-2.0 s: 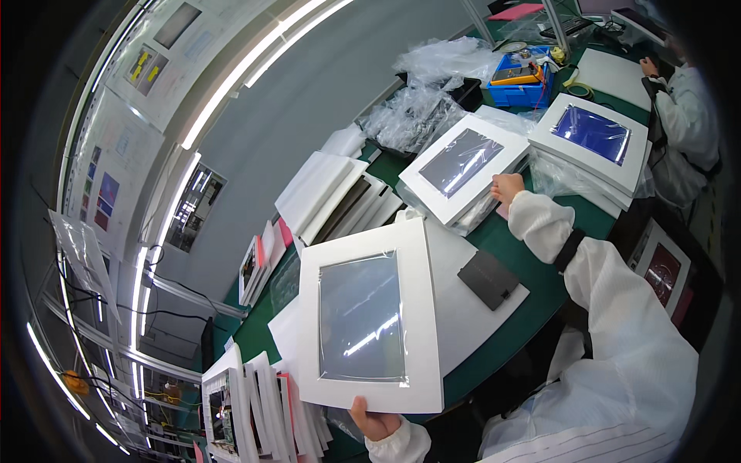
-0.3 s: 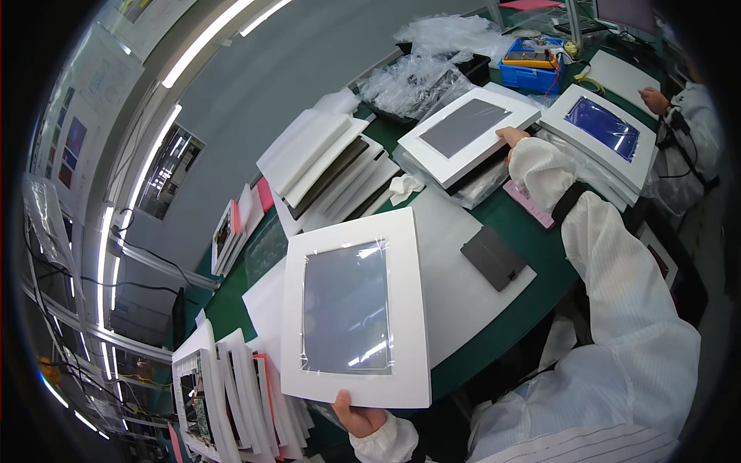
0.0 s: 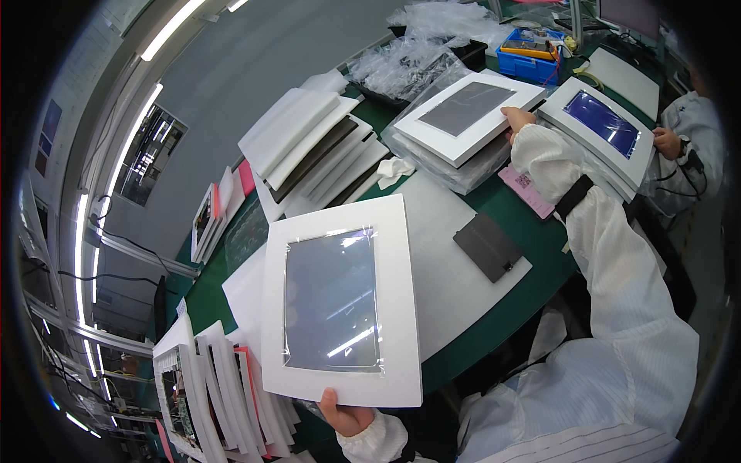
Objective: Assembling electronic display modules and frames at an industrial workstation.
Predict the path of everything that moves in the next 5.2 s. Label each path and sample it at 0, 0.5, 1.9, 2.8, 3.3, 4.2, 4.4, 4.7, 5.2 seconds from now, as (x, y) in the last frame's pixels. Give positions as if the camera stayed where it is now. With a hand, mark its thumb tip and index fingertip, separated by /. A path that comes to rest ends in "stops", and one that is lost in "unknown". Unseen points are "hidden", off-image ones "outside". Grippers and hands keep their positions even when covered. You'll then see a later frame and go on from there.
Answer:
white display frame with film-covered screen: (335, 302) (345, 282) hidden (450, 136) stops
white display frame with black back: (467, 109) (469, 107) (495, 76) (392, 328) (405, 325) stops
black plastic cover plate: hidden hidden hidden (383, 334) (399, 344) stops
left hand: (326, 392)/(323, 365) (332, 376)/(326, 350) (351, 161)/(352, 144) (373, 388)/(345, 364) (390, 397)/(353, 388) (414, 395)/(371, 386) (414, 393)/(372, 386) (416, 393)/(375, 385) (406, 395)/(372, 388)
right hand: (506, 108)/(526, 111) (500, 106)/(507, 111) (608, 75)/(584, 54) (457, 341)/(442, 354) (433, 350)/(430, 347) (440, 353)/(435, 344) (440, 343)/(435, 337) (434, 349)/(431, 340) (431, 348)/(423, 343)

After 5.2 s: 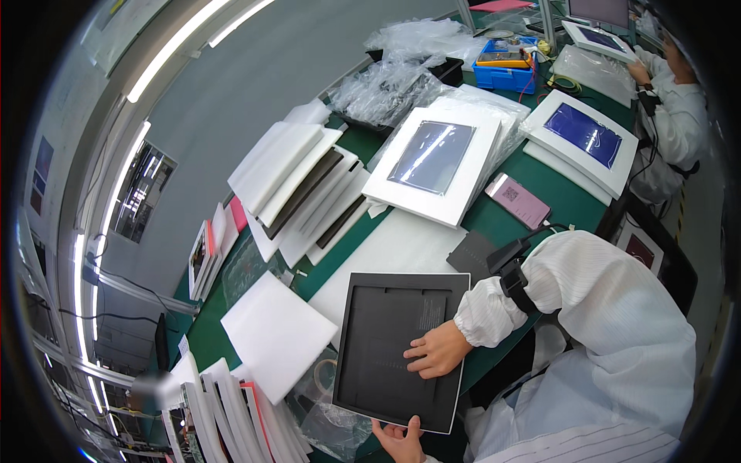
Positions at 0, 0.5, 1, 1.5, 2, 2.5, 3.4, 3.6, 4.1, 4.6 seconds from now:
black plastic cover plate: (472, 253) (472, 253) (472, 253) (472, 253) (470, 260) (532, 188) (395, 373) stops
black plastic cover plate: (398, 367) (396, 367) (356, 370) (400, 389) (463, 362) (511, 272) (502, 275) stops
left hand: (414, 417)/(380, 414) (409, 419)/(377, 415) (417, 419)/(377, 418) (398, 407)/(383, 399) (466, 377)/(452, 374) (515, 302)/(520, 273) (366, 370)/(336, 360) (372, 365)/(337, 354) (372, 367)/(336, 357) (372, 375)/(333, 358)
right hand: (434, 370)/(424, 366) (425, 375)/(417, 370) (343, 362)/(343, 357) (408, 348)/(403, 339) (483, 294)/(480, 240) (548, 222)/(542, 176) (417, 387)/(389, 357) (421, 388)/(393, 358) (427, 375)/(396, 340) (419, 377)/(389, 342)

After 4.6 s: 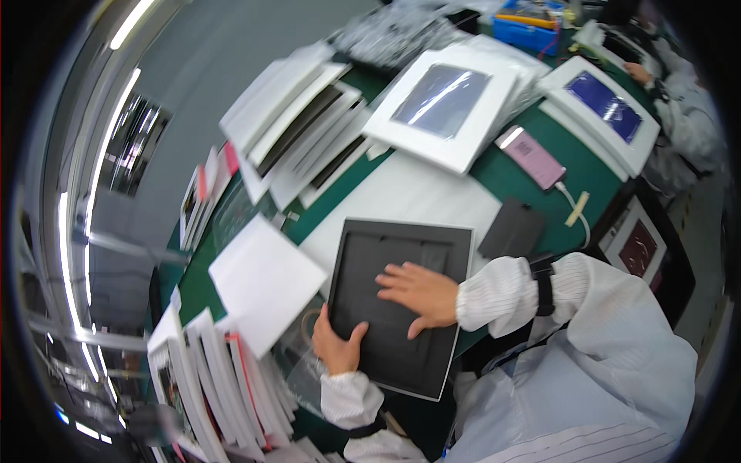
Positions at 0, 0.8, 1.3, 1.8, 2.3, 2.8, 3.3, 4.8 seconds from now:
white display frame with black back: (397, 304) (397, 304) (397, 304) (397, 304) (397, 305) (373, 302) (309, 255) (383, 258)
black plastic cover plate: (391, 323) (396, 320) (394, 321) (392, 325) (388, 325) (353, 318) hidden hidden
left hand: (364, 327)/(324, 306) (418, 340)/(360, 295) (419, 337)/(363, 295) (409, 352)/(354, 305) (417, 386)/(382, 358) (362, 377)/(347, 372) (265, 349)/(248, 339) (308, 286)/(326, 279)
right hand: (413, 334)/(384, 292) (421, 325)/(390, 298) (422, 328)/(390, 294) (432, 335)/(392, 302) (450, 348)/(434, 352) (412, 359)/(408, 360) (494, 267)/(504, 207) (519, 269)/(530, 197)

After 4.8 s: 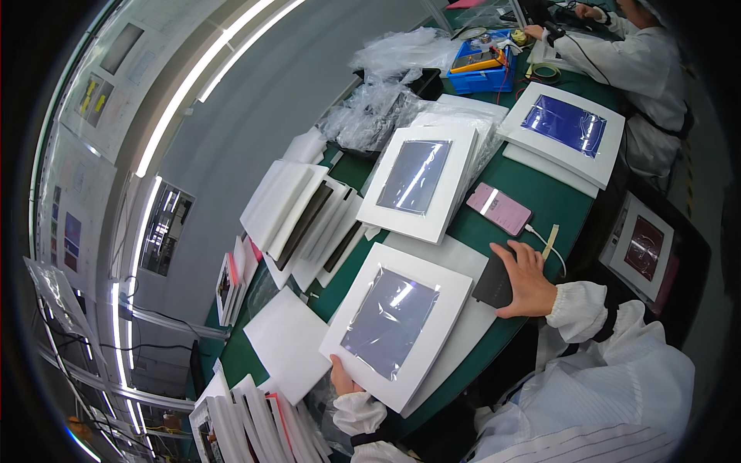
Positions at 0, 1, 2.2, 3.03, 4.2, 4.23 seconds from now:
left hand: (331, 353)/(345, 346) (335, 344)/(335, 338) (378, 423)/(361, 417) (358, 409)/(346, 397) (478, 404)/(484, 405) (480, 403)/(485, 405)
right hand: (501, 312)/(496, 248) (509, 308)/(505, 243) (516, 297)/(496, 247) (540, 383)/(532, 377) (519, 317)/(524, 253) (517, 316)/(522, 254)

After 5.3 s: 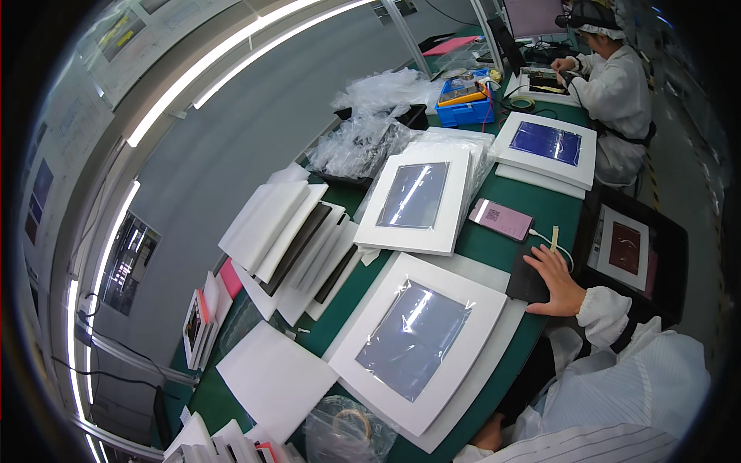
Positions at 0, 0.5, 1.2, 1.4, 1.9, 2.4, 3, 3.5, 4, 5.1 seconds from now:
left hand: (490, 414)/(493, 406) (488, 409)/(490, 401) (486, 410)/(489, 401) (486, 410)/(488, 401) (485, 401)/(487, 392) (486, 396)/(488, 386) unknown
right hand: (531, 310)/(529, 259) (533, 302)/(530, 272) (533, 302)/(529, 275) (533, 302)/(529, 276) (529, 304)/(525, 276) (526, 301)/(523, 274) (527, 296)/(525, 272) (529, 294)/(526, 270) (520, 298)/(520, 273) (538, 297)/(530, 269)

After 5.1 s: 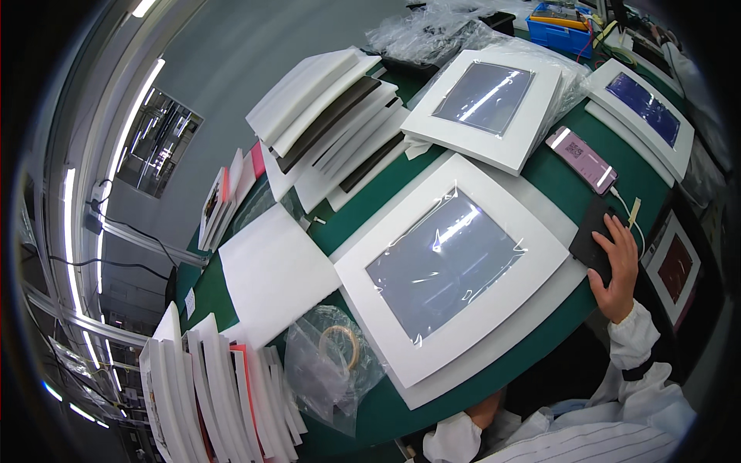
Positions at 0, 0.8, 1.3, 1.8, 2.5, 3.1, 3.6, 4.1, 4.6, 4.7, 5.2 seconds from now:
white display frame with black back: (445, 265) (445, 265) (445, 265) (445, 265) (445, 265) (445, 265) (431, 263) (425, 264) (409, 250) (446, 292) (462, 291)
left hand: (492, 382)/(489, 371) (500, 393)/(497, 384) (497, 410)/(489, 401) (473, 411)/(473, 400) (479, 415)/(476, 405) (516, 431)/(520, 416) (349, 293)/(346, 300) (331, 306)/(330, 297) (314, 364)/(276, 347) (315, 359)/(301, 346) (368, 353)/(377, 333)
right hand: (595, 272)/(598, 235) (593, 271)/(599, 235) (592, 272)/(598, 236) (590, 272)/(598, 237) (599, 263)/(603, 227) (591, 269)/(593, 231) (530, 277)/(527, 233) (528, 273)/(526, 227) (526, 201)/(512, 178) (531, 211)/(526, 192) (521, 228)/(511, 221)

